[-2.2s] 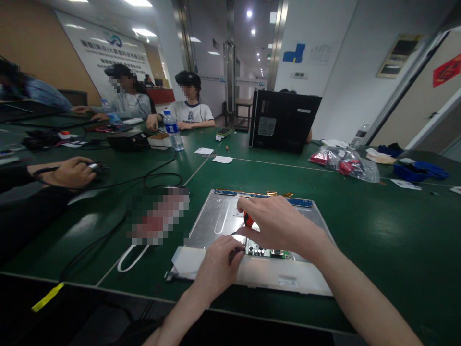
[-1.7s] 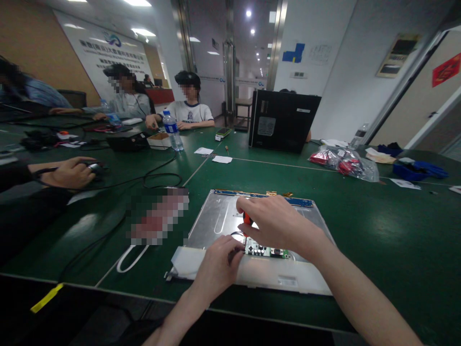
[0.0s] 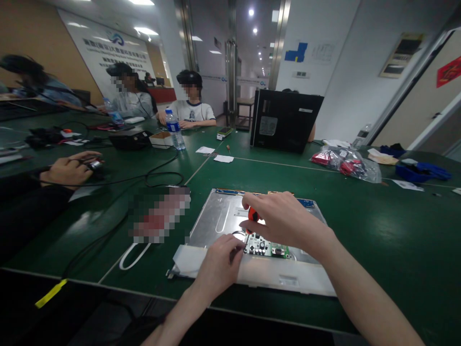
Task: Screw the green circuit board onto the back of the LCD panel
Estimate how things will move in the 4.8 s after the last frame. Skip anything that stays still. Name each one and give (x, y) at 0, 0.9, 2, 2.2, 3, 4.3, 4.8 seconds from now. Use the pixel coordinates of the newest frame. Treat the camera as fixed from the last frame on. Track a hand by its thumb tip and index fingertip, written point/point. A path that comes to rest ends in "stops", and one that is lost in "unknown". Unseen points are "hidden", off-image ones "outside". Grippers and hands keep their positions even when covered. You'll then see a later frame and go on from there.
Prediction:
orange-handled screwdriver: (252, 217) (303, 194) (316, 206) (317, 206) (315, 207) (300, 201) (298, 203)
LCD panel with green circuit board: (256, 239) (265, 237) (258, 236) stops
left hand: (239, 252)/(245, 252) (234, 201)/(233, 195) (278, 219)/(279, 220) (282, 229)/(285, 230) stops
right hand: (243, 224)/(248, 212) (297, 196)/(306, 195) (309, 203)/(317, 205) (309, 203)/(317, 205) (306, 204)/(314, 206) (294, 195)/(298, 185) (291, 201)/(295, 184)

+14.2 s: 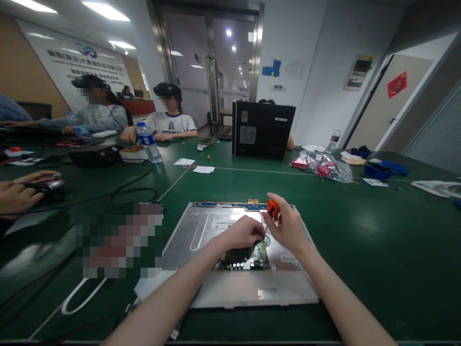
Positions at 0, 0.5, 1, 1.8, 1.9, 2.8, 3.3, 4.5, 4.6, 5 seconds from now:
right hand: (265, 213)/(267, 196) (267, 212)/(267, 197) (269, 212)/(267, 195) (266, 213)/(266, 197) (266, 212)/(267, 198) (264, 215)/(266, 207) stops

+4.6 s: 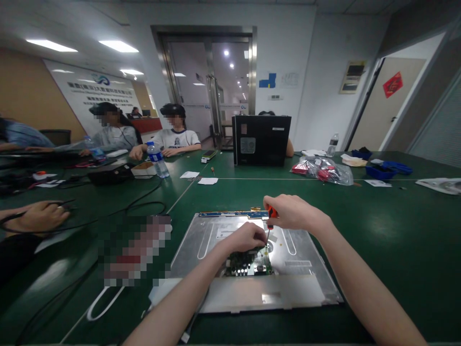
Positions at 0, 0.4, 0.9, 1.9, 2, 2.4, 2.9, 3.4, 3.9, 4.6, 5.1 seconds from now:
right hand: (270, 223)/(269, 213) (270, 220)/(268, 213) (266, 219)/(266, 212) stops

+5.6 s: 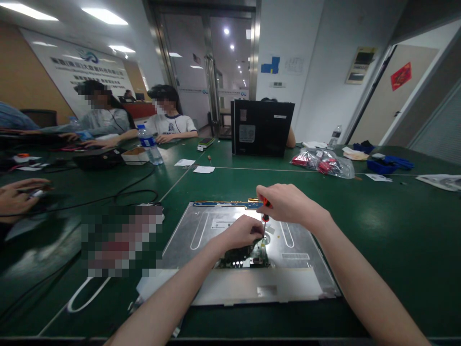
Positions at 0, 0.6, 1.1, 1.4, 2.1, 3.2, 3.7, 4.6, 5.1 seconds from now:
right hand: (260, 209)/(263, 203) (256, 209)/(265, 201) (266, 212)/(263, 207) (261, 210)/(264, 204) (258, 210)/(263, 200) (263, 210)/(260, 205) (259, 205)/(261, 203) (252, 204)/(266, 206) (264, 209)/(264, 204)

